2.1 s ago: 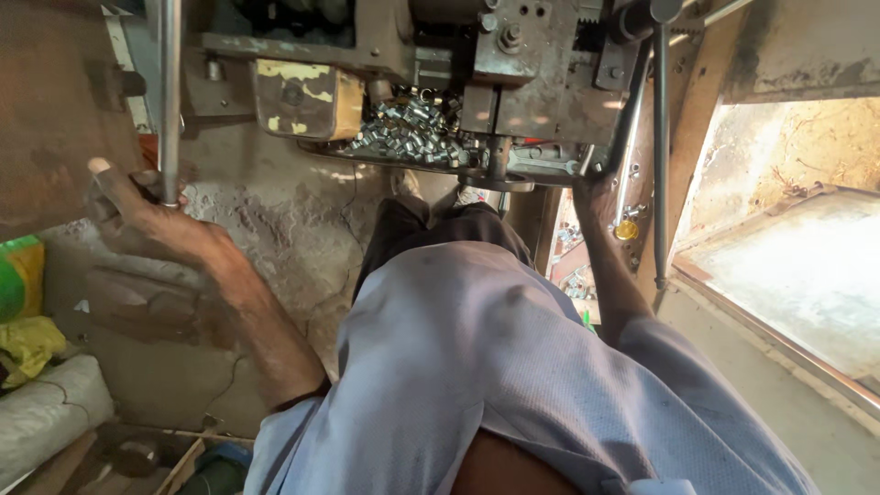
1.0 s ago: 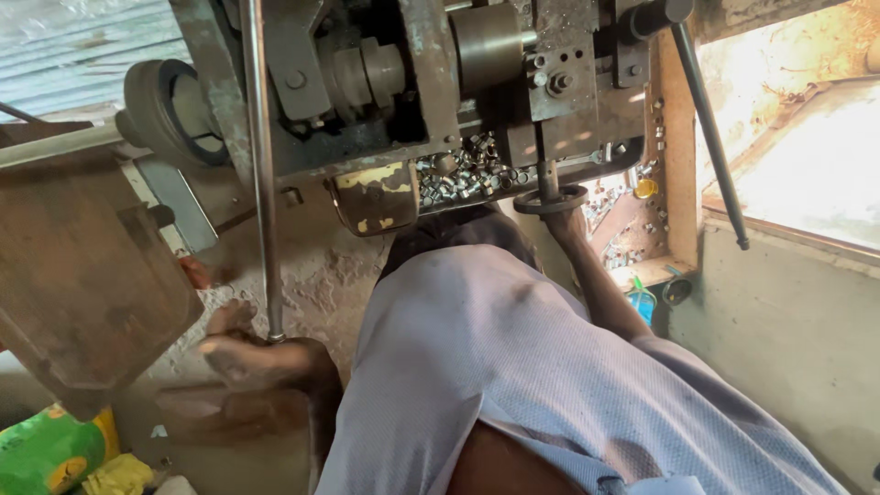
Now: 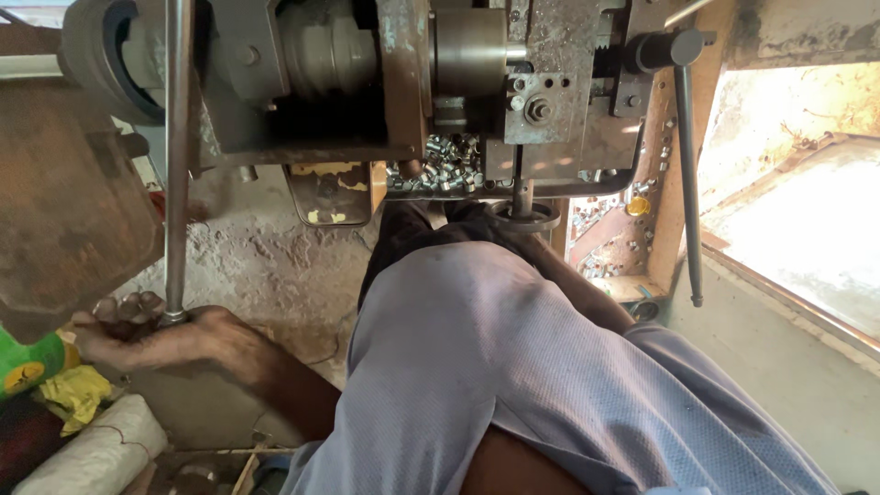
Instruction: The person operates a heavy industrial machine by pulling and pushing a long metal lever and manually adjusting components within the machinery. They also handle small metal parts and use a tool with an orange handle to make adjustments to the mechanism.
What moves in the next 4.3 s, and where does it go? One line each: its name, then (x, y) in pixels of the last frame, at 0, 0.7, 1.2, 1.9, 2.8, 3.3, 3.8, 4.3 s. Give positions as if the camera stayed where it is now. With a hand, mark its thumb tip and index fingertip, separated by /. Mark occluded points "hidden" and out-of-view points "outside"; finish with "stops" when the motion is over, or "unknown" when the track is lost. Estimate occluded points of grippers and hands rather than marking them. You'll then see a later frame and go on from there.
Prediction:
long steel lever: (177, 154) (140, 109) (134, 111) (130, 106) (126, 105) (126, 106) (121, 126) (137, 126)
metal handwheel: (523, 217) (507, 198) (504, 194) (495, 188) (488, 175) (487, 182) (484, 201) (493, 206)
left hand: (83, 342)/(84, 306) (15, 312)/(13, 278) (19, 301)/(37, 279) (7, 290)/(36, 275) (6, 295)/(37, 278) (9, 302)/(27, 274) (5, 298)/(6, 274) (16, 306)/(45, 280)
right hand: (484, 216)/(488, 210) (462, 211)/(462, 212) (526, 209)/(515, 206) (507, 235)/(500, 239) (524, 208)/(502, 227) (558, 207)/(521, 205) (563, 207)/(526, 229) (573, 202)/(538, 231)

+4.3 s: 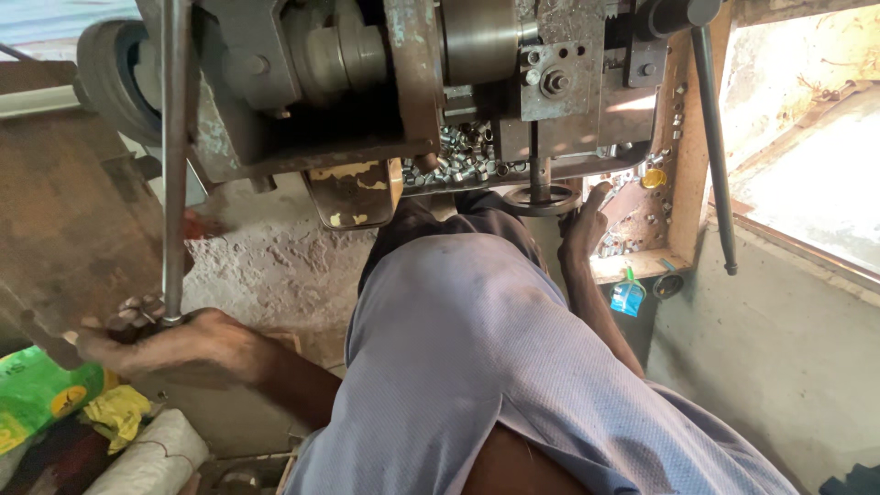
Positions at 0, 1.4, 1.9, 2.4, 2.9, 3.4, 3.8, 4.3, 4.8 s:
left hand: (82, 343)/(102, 315) (88, 349)/(109, 329) (78, 348)/(83, 318) (74, 341)/(93, 319) (79, 338)/(92, 319) (88, 352)/(80, 313) (71, 359)/(48, 327) (81, 352)/(82, 318) (71, 348)/(77, 318)
right hand: (609, 187)/(573, 220) (503, 216)/(502, 207) (500, 224)/(498, 228) (597, 191)/(565, 225) (510, 216)/(503, 226) (500, 219)/(491, 220) (495, 220)/(493, 211) (524, 215)/(516, 221) (594, 192)/(560, 223)

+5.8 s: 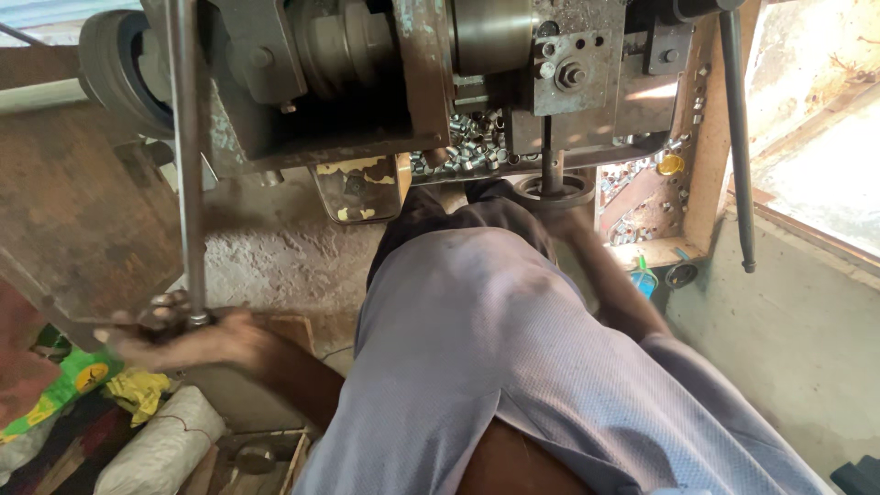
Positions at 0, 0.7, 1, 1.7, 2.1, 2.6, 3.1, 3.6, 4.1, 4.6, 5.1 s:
left hand: (116, 346)/(126, 318) (96, 341)/(105, 315) (99, 337)/(106, 308) (106, 335)/(119, 306) (107, 334)/(119, 314) (134, 332)/(109, 317) (94, 337)/(101, 310) (95, 337)/(106, 309) (102, 333)/(111, 311) (237, 315)/(143, 329) (97, 337)/(105, 306)
right hand: (538, 204)/(536, 209) (525, 218)/(523, 213) (613, 186)/(574, 194) (573, 196)/(554, 220) (582, 213)/(566, 214) (528, 204)/(527, 202) (543, 215)/(532, 227) (623, 178)/(580, 207) (540, 193)/(538, 199) (561, 198)/(552, 188) (541, 192)/(535, 190)

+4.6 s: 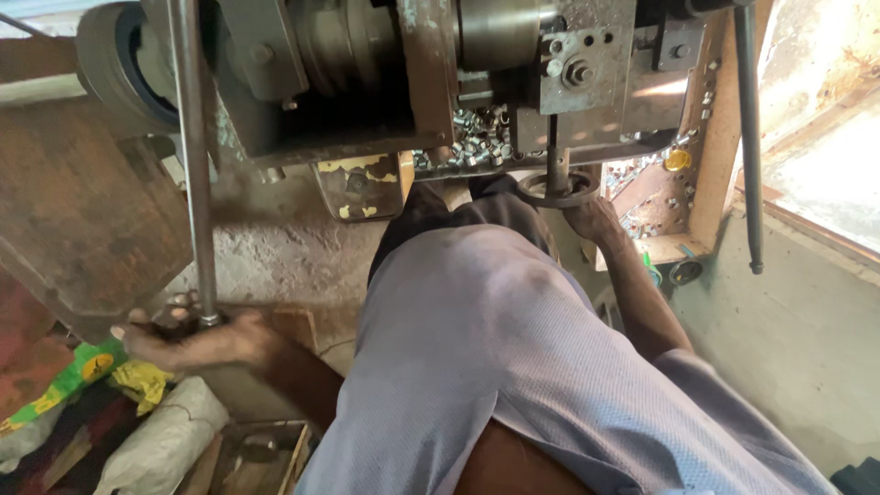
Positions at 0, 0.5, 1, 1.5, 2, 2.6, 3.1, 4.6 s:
long steel lever: (195, 154) (175, 148) (176, 149) (179, 149) (179, 151) (181, 151) (175, 152) (191, 156)
left hand: (234, 316)/(139, 330) (91, 338)/(99, 307) (93, 333)/(108, 312) (96, 337)/(104, 307) (104, 338)/(113, 310) (83, 333)/(106, 310) (84, 337)/(106, 311) (206, 325)/(141, 314)
right hand: (560, 197)/(551, 188) (540, 192)/(533, 190) (620, 180)/(573, 192) (582, 194)/(554, 219) (558, 224)/(543, 218) (568, 217)/(556, 225) (609, 181)/(570, 205) (549, 198)/(541, 192)

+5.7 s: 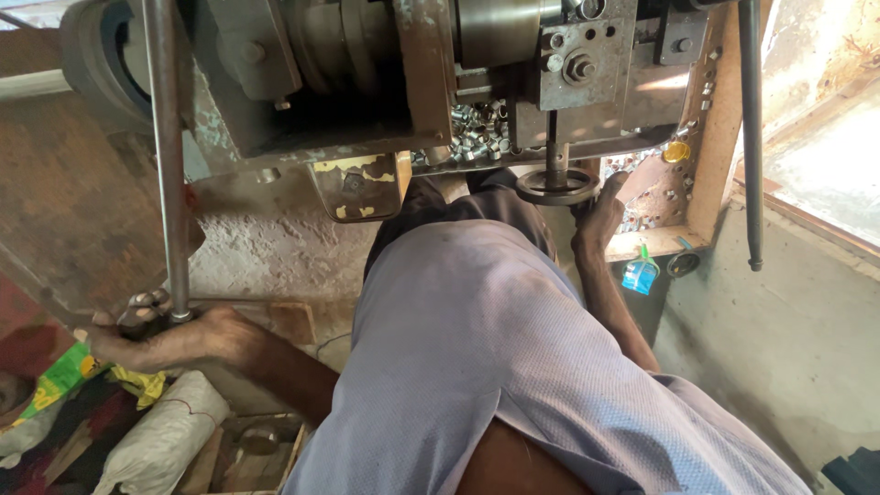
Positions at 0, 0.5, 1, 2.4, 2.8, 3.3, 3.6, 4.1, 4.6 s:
left hand: (89, 338)/(105, 315) (95, 343)/(116, 316) (101, 345)/(117, 316) (85, 342)/(115, 317) (89, 343)/(109, 314) (120, 351)/(106, 323) (85, 344)/(99, 308) (84, 340)/(107, 310) (94, 342)/(119, 314)
right hand: (627, 177)/(580, 183) (544, 200)/(535, 217) (523, 207)/(516, 207) (633, 176)/(588, 205) (520, 201)/(518, 203) (534, 201)/(528, 198) (527, 212)/(519, 196) (543, 207)/(536, 217) (627, 176)/(588, 212)

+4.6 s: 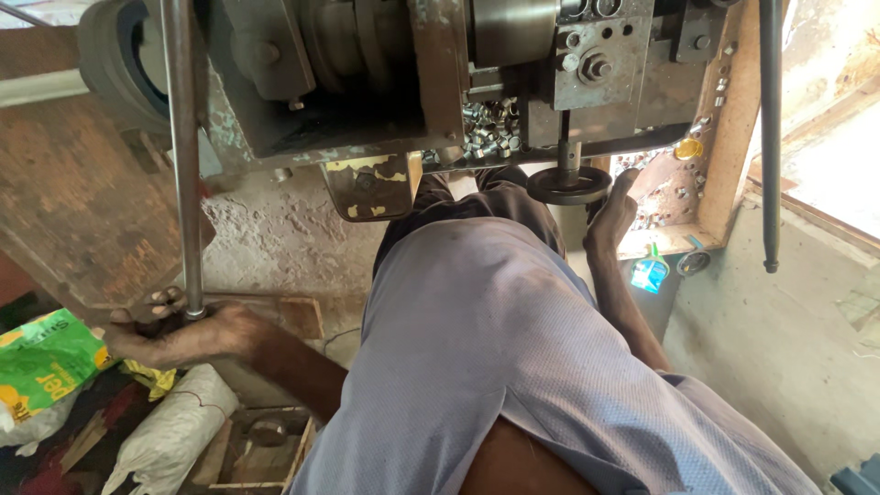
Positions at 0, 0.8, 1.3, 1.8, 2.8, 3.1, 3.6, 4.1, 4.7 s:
left hand: (104, 334)/(128, 307) (122, 343)/(122, 309) (109, 349)/(122, 306) (152, 347)/(107, 317) (104, 336)/(121, 301) (139, 344)/(113, 311) (100, 349)/(109, 307) (102, 336)/(126, 310) (107, 343)/(129, 310)
right hand: (637, 171)/(597, 208) (552, 225)/(546, 227) (545, 214)/(539, 211) (589, 188)/(568, 195) (543, 187)/(539, 188) (550, 209)/(539, 214) (546, 217)/(540, 221) (609, 189)/(581, 193) (641, 174)/(599, 206)

